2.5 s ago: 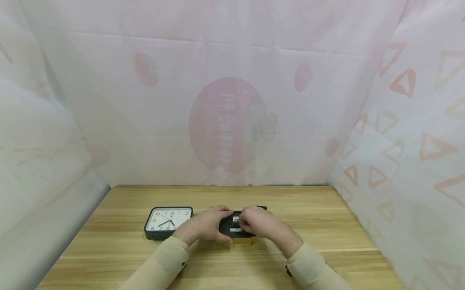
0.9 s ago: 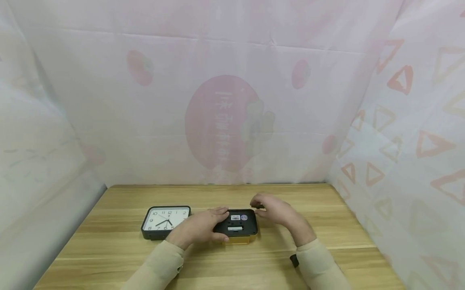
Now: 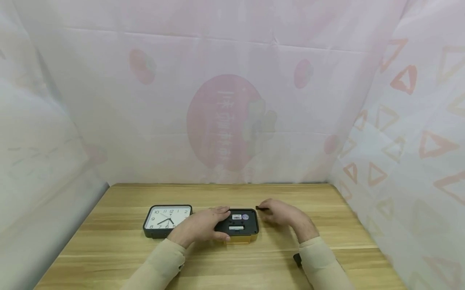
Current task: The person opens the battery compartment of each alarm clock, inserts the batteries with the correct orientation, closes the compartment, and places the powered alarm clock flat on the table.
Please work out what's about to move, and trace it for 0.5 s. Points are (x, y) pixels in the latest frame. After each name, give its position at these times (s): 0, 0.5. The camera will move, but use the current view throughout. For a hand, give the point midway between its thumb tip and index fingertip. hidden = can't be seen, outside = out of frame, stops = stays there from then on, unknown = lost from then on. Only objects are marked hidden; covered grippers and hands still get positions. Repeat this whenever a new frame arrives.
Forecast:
black battery cover: (262, 208) (268, 215)

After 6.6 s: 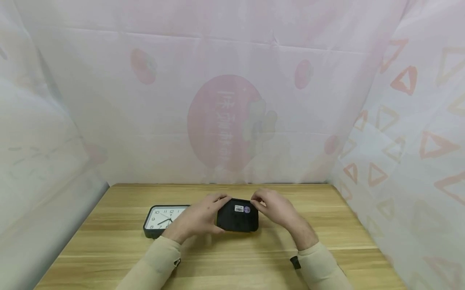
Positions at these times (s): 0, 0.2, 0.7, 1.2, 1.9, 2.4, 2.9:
yellow alarm clock: (238, 216) (237, 212) (241, 207) (241, 198) (241, 193) (236, 187) (235, 188)
left hand: (223, 213) (224, 210) (224, 207) (224, 200) (222, 195) (222, 193) (227, 200)
right hand: (245, 203) (245, 198) (241, 199) (245, 193) (245, 189) (250, 181) (248, 184)

